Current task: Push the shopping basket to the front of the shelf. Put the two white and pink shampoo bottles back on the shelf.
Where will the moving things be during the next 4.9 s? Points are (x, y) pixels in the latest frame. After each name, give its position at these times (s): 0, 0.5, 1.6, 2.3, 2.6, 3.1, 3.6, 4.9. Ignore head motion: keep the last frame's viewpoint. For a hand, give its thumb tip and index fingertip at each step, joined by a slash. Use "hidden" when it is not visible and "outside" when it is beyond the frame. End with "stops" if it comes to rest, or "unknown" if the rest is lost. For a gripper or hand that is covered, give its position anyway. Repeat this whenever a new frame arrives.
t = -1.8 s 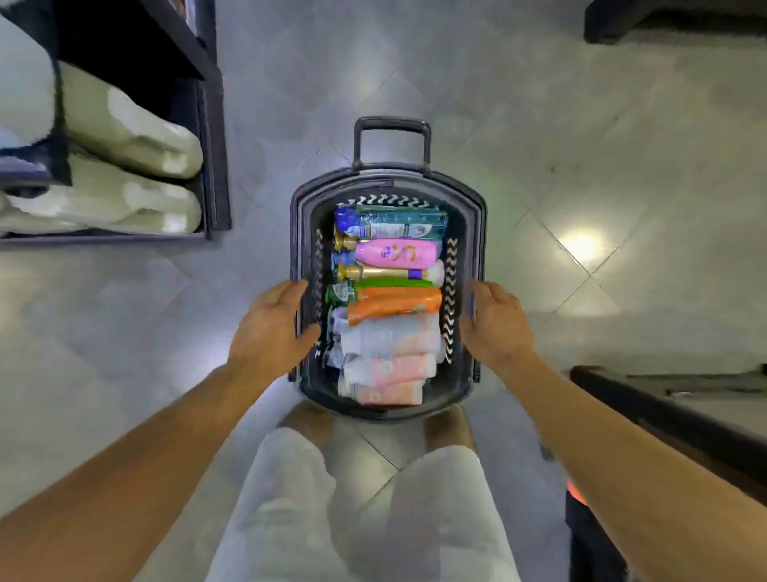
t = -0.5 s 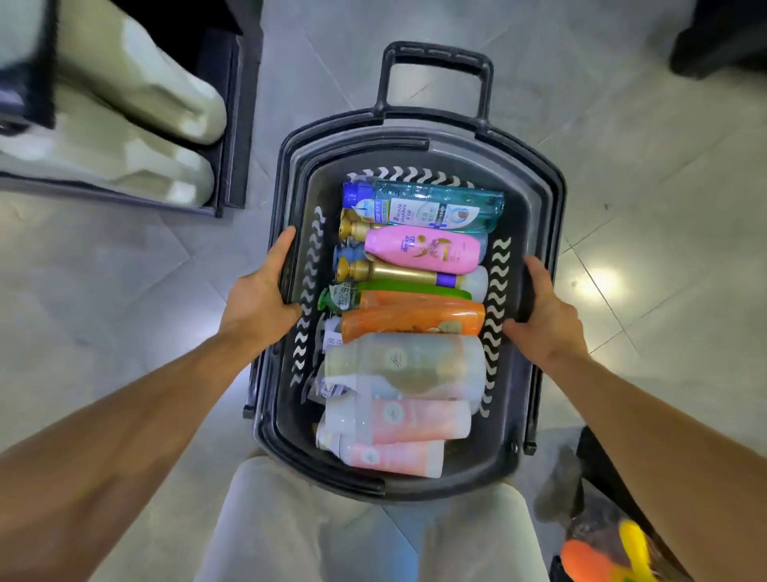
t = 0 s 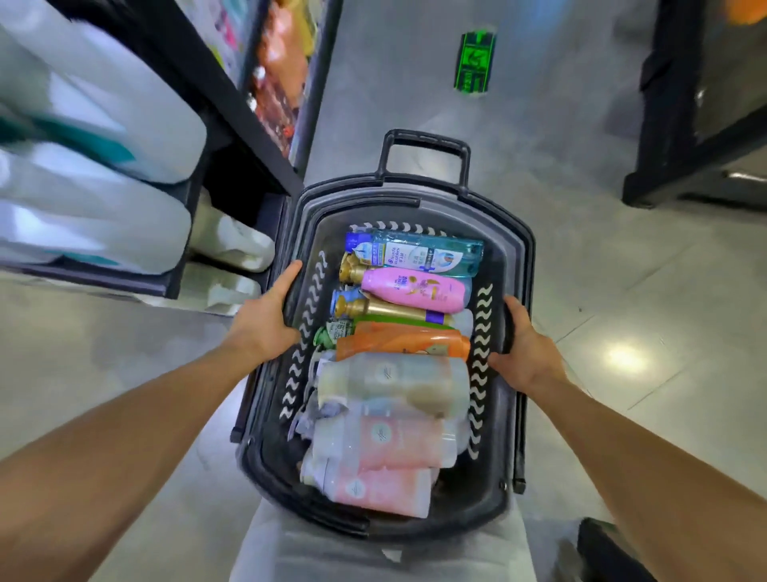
black shopping basket: (389, 358) (438, 230) outside outside outside outside outside outside
white and pale blue pump bottle: (393, 384) (441, 208) outside outside outside outside outside outside
white and pink pump bottle: (387, 440) (431, 248) outside outside outside outside outside outside
white and pink pump bottle: (369, 487) (406, 311) outside outside outside outside outside outside
orange shampoo bottle: (404, 344) (454, 191) outside outside outside outside outside outside
left hand: (295, 333)/(294, 257) (343, 156)/(352, 70) outside outside outside outside outside outside
right hand: (489, 356)/(507, 295) (544, 187)/(577, 122) outside outside outside outside outside outside

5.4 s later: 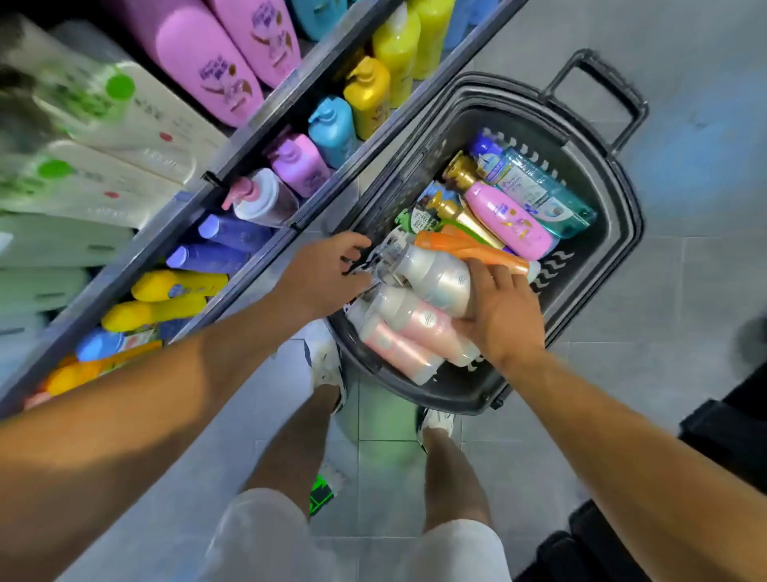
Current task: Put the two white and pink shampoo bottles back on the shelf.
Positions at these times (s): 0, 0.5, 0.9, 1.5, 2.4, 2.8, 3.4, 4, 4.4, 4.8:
white and pale blue pump bottle: (434, 276) (454, 327) (364, 355) (363, 348) (345, 372) (254, 422) hidden hidden hidden hidden
white and pink pump bottle: (425, 325) (425, 325) (425, 325) (425, 325) (407, 315) (397, 375) hidden hidden hidden hidden
left hand: (368, 275)/(368, 241) (439, 356)/(414, 295) (396, 391)/(361, 344) (368, 383)/(320, 312) (365, 386)/(321, 331) (278, 460)/(218, 358) unknown
right hand: (452, 317)/(473, 257) (460, 371)/(466, 319) (369, 410)/(395, 344) (368, 410)/(378, 366) (410, 343)/(416, 286) (390, 395)/(395, 330) unknown

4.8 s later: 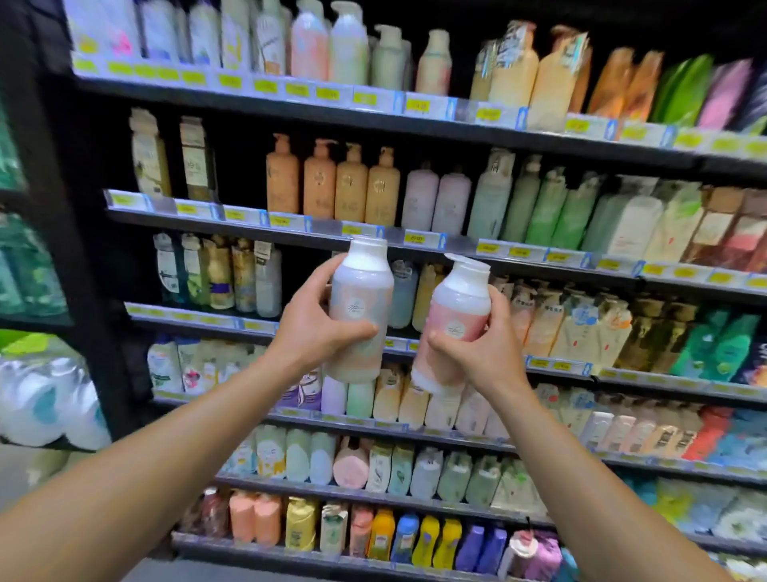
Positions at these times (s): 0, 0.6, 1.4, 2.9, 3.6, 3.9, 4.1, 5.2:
white and pale blue pump bottle: (358, 310) (362, 196) (379, 113) (372, 94) (396, 26) (396, 42) (402, 54) (398, 58)
white and pink pump bottle: (453, 325) (440, 216) (457, 16) (437, 64) stops
left hand: (375, 330)/(356, 256) (372, 208)/(360, 145) (392, 125)/(374, 62) (382, 103)/(363, 43) (405, 41)/outside (403, 57)/(389, 6) (408, 73)/(394, 24) (404, 73)/(398, 25)
right hand: (430, 337)/(472, 285) (419, 225)/(458, 176) (440, 47)/outside (427, 73)/(458, 43) (435, 79)/(460, 43) (435, 79)/(459, 41) (433, 78)/(458, 38) (434, 82)/(452, 34)

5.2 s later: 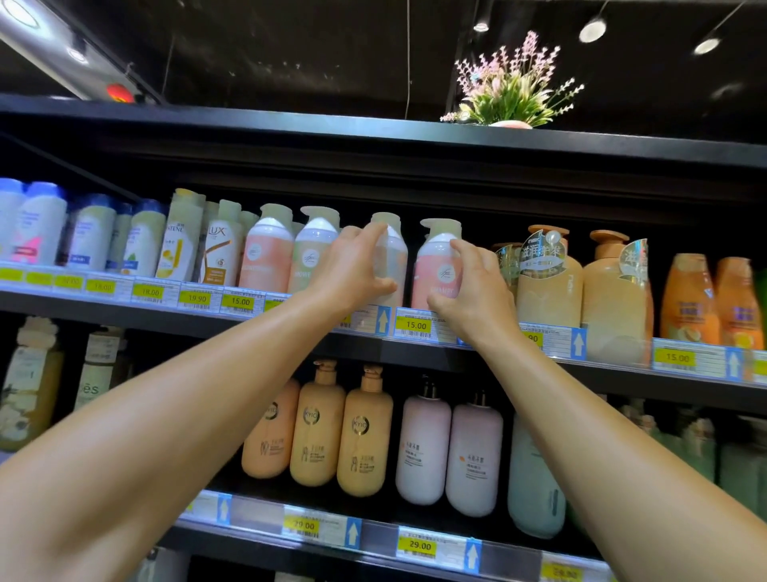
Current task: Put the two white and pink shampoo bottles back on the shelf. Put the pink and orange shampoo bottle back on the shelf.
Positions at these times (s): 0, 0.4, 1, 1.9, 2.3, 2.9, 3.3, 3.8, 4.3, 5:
white and pink pump bottle: (437, 268) (438, 268) (444, 286) stops
left hand: (392, 282)/(382, 228) (395, 279)/(382, 233) (369, 374)/(366, 311) unknown
right hand: (434, 292)/(455, 238) (432, 292)/(454, 241) (433, 383)/(448, 317) unknown

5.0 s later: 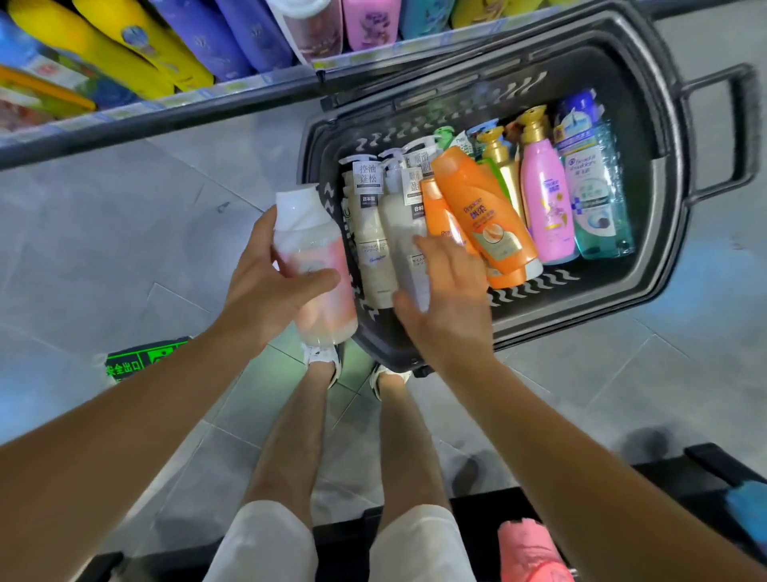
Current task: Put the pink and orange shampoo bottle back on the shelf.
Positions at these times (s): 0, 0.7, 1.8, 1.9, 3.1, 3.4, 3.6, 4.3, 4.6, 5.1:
white and pink pump bottle: (315, 266) (315, 227) hidden hidden hidden hidden hidden hidden hidden hidden
orange shampoo bottle: (485, 216) (459, 178) hidden hidden hidden hidden hidden hidden hidden hidden
left hand: (335, 277)/(298, 208) (344, 256)/(286, 132) unknown
right hand: (399, 288)/(420, 239) (438, 232)/(482, 150) unknown

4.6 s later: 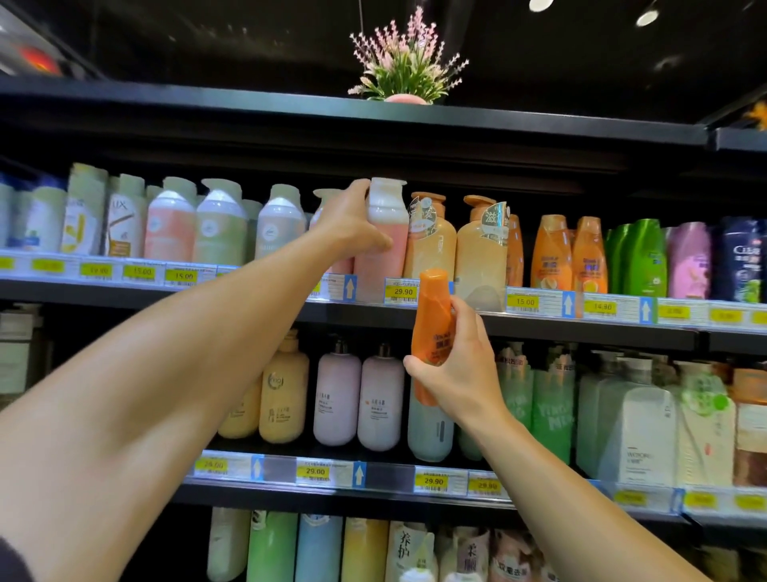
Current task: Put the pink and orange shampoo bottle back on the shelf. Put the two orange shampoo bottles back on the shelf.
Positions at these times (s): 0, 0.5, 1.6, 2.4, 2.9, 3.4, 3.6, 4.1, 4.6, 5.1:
orange shampoo bottle: (433, 335) (441, 343) (601, 260) (543, 249) (536, 251) (537, 252) (540, 251) (554, 255) hidden hidden
left hand: (390, 238)/(378, 193) (372, 238)/(371, 206) (489, 310)/(496, 271) (495, 329)/(482, 287) (494, 328)/(480, 288) (494, 328)/(480, 288) (494, 327)/(481, 287) (511, 442)/(499, 382) outside unknown
right hand: (404, 353)/(443, 293) (413, 362)/(449, 304) (552, 278)/(614, 222) (503, 263)/(548, 232) (500, 273)/(538, 253) (509, 277)/(537, 259) (513, 275)/(542, 259) (559, 416)/(581, 358) outside unknown

